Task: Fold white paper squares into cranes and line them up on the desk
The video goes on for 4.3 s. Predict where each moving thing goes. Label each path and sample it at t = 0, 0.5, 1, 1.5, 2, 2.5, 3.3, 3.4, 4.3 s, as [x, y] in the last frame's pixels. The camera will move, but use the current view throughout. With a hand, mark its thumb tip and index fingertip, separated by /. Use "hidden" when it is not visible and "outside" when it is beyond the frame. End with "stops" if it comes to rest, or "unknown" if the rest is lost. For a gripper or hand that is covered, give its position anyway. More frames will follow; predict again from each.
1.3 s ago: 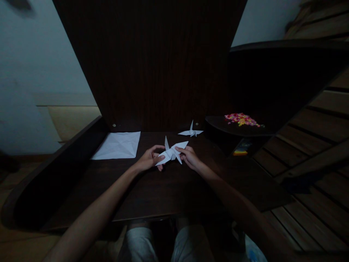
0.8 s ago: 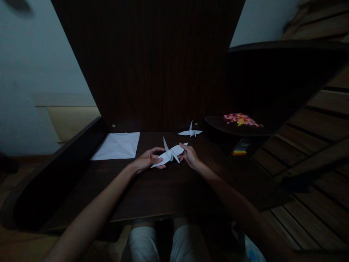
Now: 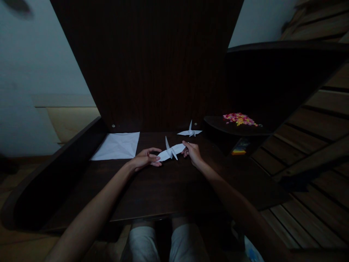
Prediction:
white paper crane: [171, 152] [167, 149] [167, 151] [167, 151] [165, 151] [163, 151] [173, 132] stops
left hand: [161, 159]/[161, 152] [153, 150]/[152, 149] [153, 151]/[153, 151] [152, 148]/[152, 147] [155, 150]/[157, 150] stops
right hand: [182, 141]/[183, 149] [180, 144]/[181, 147] [178, 145]/[180, 148] [183, 143]/[181, 145] [166, 152]/[174, 155] [167, 148]/[169, 150] [175, 130]/[177, 132] stops

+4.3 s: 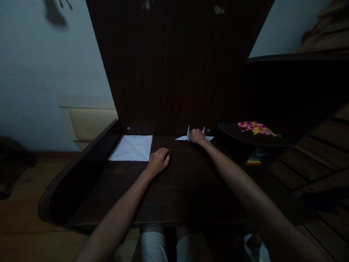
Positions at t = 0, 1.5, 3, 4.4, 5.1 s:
left hand: [168, 156]/[170, 154] [162, 152]/[164, 151] [151, 150]/[146, 148] [150, 149]/[146, 151] [150, 149]/[147, 151]
right hand: [189, 136]/[191, 135] [204, 134]/[206, 136] [185, 155]/[186, 158] [187, 138]/[189, 138] [188, 137]/[189, 137]

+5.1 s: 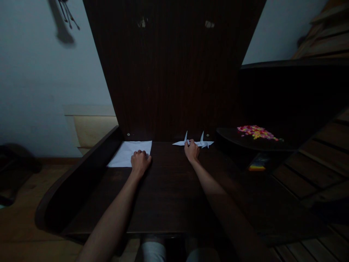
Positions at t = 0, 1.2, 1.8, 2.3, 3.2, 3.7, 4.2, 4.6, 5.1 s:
white paper square: [130, 154] [130, 154] [132, 153] [146, 147] [177, 158] [176, 159] [174, 160] [171, 165] [171, 166]
left hand: [149, 155]/[146, 157] [149, 154]/[145, 156] [148, 155]/[145, 155] [160, 156]/[159, 157] [161, 155]/[156, 148] [165, 159]/[162, 152] [162, 158]/[162, 155] [164, 157]/[163, 153] [163, 153]/[165, 152]
right hand: [187, 142]/[188, 142] [183, 149]/[186, 155] [177, 162]/[180, 170] [178, 155]/[176, 160] [190, 152]/[189, 150] [189, 153]/[188, 152] [188, 153]/[185, 154] [184, 155]/[178, 157] [177, 166]/[175, 160]

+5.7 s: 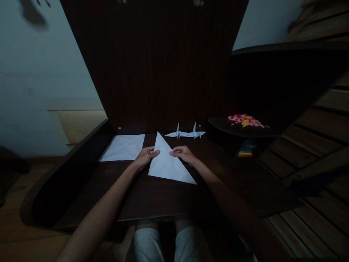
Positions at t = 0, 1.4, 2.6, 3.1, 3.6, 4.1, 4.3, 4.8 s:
white paper square: [166, 162] [158, 151] [161, 154] [162, 155] [165, 153] [167, 153] [167, 151] [167, 149]
left hand: [162, 152]/[162, 150] [150, 144]/[150, 144] [154, 144]/[154, 141] [154, 144]/[151, 138] [158, 148]/[160, 144] [166, 159]/[164, 143] [165, 159]/[164, 143] [164, 157]/[165, 144]
right hand: [170, 154]/[170, 153] [170, 154]/[172, 157] [169, 155]/[169, 153] [169, 155]/[168, 153] [168, 154]/[168, 153] [169, 152]/[169, 149] [170, 150]/[172, 141] [171, 149]/[170, 143]

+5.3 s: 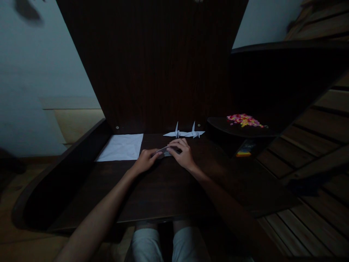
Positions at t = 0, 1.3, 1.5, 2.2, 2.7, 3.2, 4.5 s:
white paper square: [166, 151] [165, 148] [166, 150] [167, 162] [165, 153] [169, 155] [161, 149]
left hand: [162, 153]/[164, 154] [164, 154]/[164, 149] [166, 160]/[167, 150] [166, 155]/[167, 155] [162, 150]/[161, 147] [158, 152]/[161, 148] [160, 151]/[158, 142]
right hand: [168, 148]/[167, 147] [169, 147]/[170, 144] [170, 146]/[170, 146] [175, 142]/[171, 143] [167, 152]/[166, 147] [172, 149]/[171, 147] [169, 149]/[169, 146]

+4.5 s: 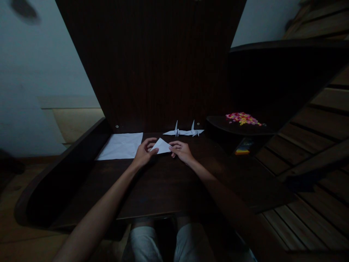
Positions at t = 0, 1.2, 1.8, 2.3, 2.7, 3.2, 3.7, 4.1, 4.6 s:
left hand: [161, 149]/[158, 141] [165, 155]/[160, 139] [167, 155]/[161, 140] [166, 155]/[161, 140] [167, 155]/[165, 147] [165, 154]/[163, 149] [166, 154]/[163, 149] [166, 154]/[165, 149] [164, 152]/[164, 145]
right hand: [169, 148]/[169, 145] [174, 140]/[173, 148] [166, 149]/[168, 154] [176, 139]/[176, 147] [172, 142]/[172, 150] [167, 147]/[167, 152] [169, 145]/[171, 151] [169, 145]/[169, 149] [173, 141]/[173, 149]

